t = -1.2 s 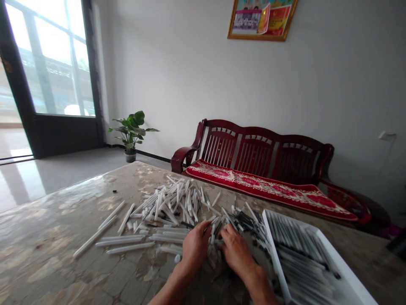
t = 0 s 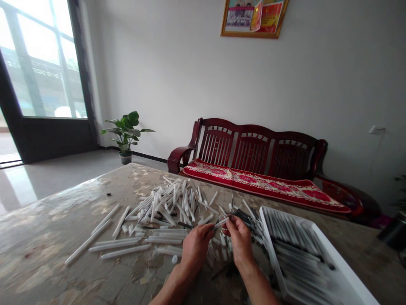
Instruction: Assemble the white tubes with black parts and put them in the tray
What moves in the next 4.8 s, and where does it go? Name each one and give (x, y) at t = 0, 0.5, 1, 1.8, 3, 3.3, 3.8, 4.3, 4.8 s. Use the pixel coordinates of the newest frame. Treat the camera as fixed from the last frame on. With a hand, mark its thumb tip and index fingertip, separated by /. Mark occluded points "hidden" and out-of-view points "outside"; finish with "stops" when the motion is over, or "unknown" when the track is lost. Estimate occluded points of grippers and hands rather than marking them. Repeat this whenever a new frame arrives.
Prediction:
white pen tube: (219, 225) (215, 227) (215, 223) (320, 275) hidden hidden hidden hidden hidden
thin black pen refill: hidden hidden hidden hidden hidden hidden (224, 241) (217, 240) (212, 232)
left hand: (211, 232)/(215, 227) (210, 232)/(215, 228) (209, 230)/(212, 222) (201, 223)/(202, 215) (199, 225)/(201, 226) (197, 223)/(201, 223) (202, 219)/(200, 222) (205, 223)/(203, 225) (207, 227)/(205, 228)
right hand: (227, 217)/(226, 217) (222, 221)/(224, 224) (220, 222)/(214, 221) (324, 280)/(317, 277) (235, 268)/(225, 265) (229, 260)/(224, 266) (231, 246)/(225, 244) (225, 246)/(219, 246) (218, 235)/(213, 234)

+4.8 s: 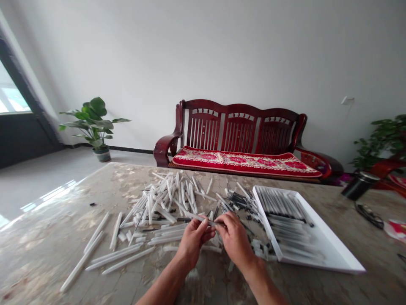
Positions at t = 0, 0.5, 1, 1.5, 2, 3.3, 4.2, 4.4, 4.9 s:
small black pen tip: hidden hidden hidden hidden (243, 224) (221, 226) (217, 227) (216, 227) hidden
left hand: (209, 220)/(206, 220) (204, 215)/(202, 217) (199, 213)/(196, 216) (203, 214)/(200, 217) (208, 218)/(205, 218) (211, 221)/(208, 221) (212, 223)/(208, 223) (214, 224)/(210, 225) (216, 225)/(211, 226)
right hand: (220, 223)/(215, 224) (237, 221)/(233, 220) (230, 241)/(224, 244) (248, 226)/(241, 224) (247, 228)/(242, 227) (223, 228)/(219, 227) (220, 221)/(217, 232) (219, 224)/(218, 234) (222, 224)/(220, 240)

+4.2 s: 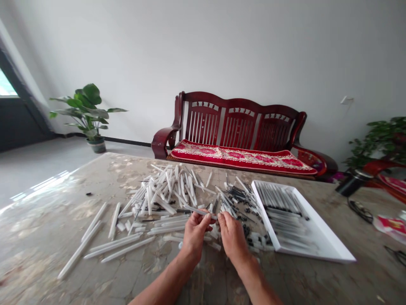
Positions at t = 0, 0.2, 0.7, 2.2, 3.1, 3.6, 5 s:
white pen tube: (203, 213) (204, 214) (205, 216) (211, 218) (228, 225) (231, 229) (299, 231)
left hand: (212, 214)/(208, 215) (214, 216)/(210, 217) (216, 217)/(211, 218) (212, 222)/(216, 221) (219, 230)/(223, 228) (219, 233)/(224, 231) (205, 216)/(209, 214)
right hand: (220, 213)/(217, 224) (219, 216)/(218, 225) (222, 216)/(219, 231) (262, 233)/(250, 228) (242, 223)/(242, 221) (240, 229)/(241, 227) (301, 231)/(296, 231)

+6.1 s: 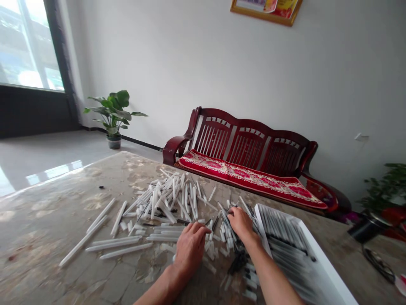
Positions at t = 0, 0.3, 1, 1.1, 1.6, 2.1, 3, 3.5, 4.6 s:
white pen tube: (208, 230) (207, 231) (202, 221) (203, 219) (204, 220) (204, 222) (203, 222) (204, 223) (187, 223)
left hand: (205, 232)/(211, 234) (204, 233)/(210, 234) (194, 227)/(203, 223) (194, 226)/(203, 221) (195, 225)/(204, 222) (195, 225)/(205, 224) (198, 225)/(204, 225) (199, 227)/(204, 225) (197, 219)/(198, 219)
right hand: (231, 214)/(229, 214) (214, 209)/(214, 207) (222, 228)/(219, 231) (233, 229)/(231, 230) (240, 231)/(236, 230) (231, 216)/(228, 214) (220, 188)/(218, 187) (239, 189)/(237, 192) (241, 192)/(237, 190)

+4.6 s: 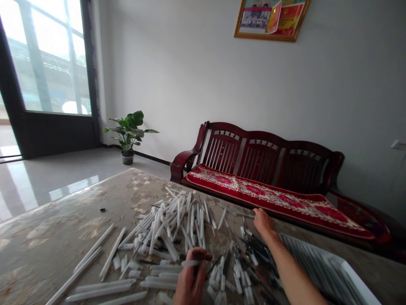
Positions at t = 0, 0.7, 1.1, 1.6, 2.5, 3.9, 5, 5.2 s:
white pen tube: (192, 263) (204, 256) (206, 259) (204, 259) (213, 272) stops
thin black pen refill: hidden hidden (250, 255) (234, 279) hidden hidden hidden hidden
left hand: (204, 260)/(205, 256) (209, 259)/(214, 260) (212, 258)/(211, 257) (211, 258)/(209, 259) (228, 279)/(224, 278) (219, 267)/(216, 266) (223, 274)/(218, 271) (224, 275)/(219, 272)
right hand: (258, 215)/(252, 213) (266, 256)/(260, 253) (258, 262)/(251, 259) (248, 288)/(239, 288) (236, 276)/(231, 250) (235, 283)/(235, 280) (241, 278)/(234, 293) (236, 279)/(235, 297)

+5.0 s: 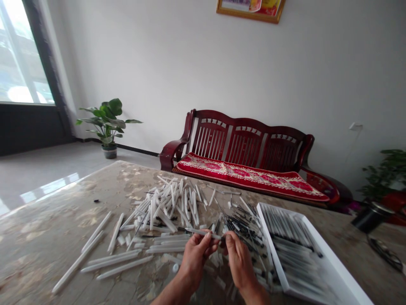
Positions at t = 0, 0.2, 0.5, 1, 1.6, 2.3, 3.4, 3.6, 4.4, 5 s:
white pen tube: (206, 233) (206, 233) (206, 233) (204, 230) (205, 231) (214, 244) (216, 231) (216, 232) (225, 238) (313, 279)
left hand: (213, 233)/(210, 234) (214, 234)/(211, 234) (213, 234)/(210, 234) (212, 231)/(208, 230) (213, 232)/(210, 232) (222, 230)/(229, 249) (215, 227)/(212, 228) (217, 230)/(213, 229) (224, 240)/(220, 230) (188, 217)/(192, 216)
right hand: (227, 234)/(222, 245) (223, 236)/(223, 248) (222, 238)/(221, 246) (222, 231)/(220, 246) (222, 229)/(220, 246) (230, 227)/(233, 245) (229, 238)/(224, 237) (229, 239)/(223, 237) (241, 246)/(235, 248) (328, 287)/(320, 286)

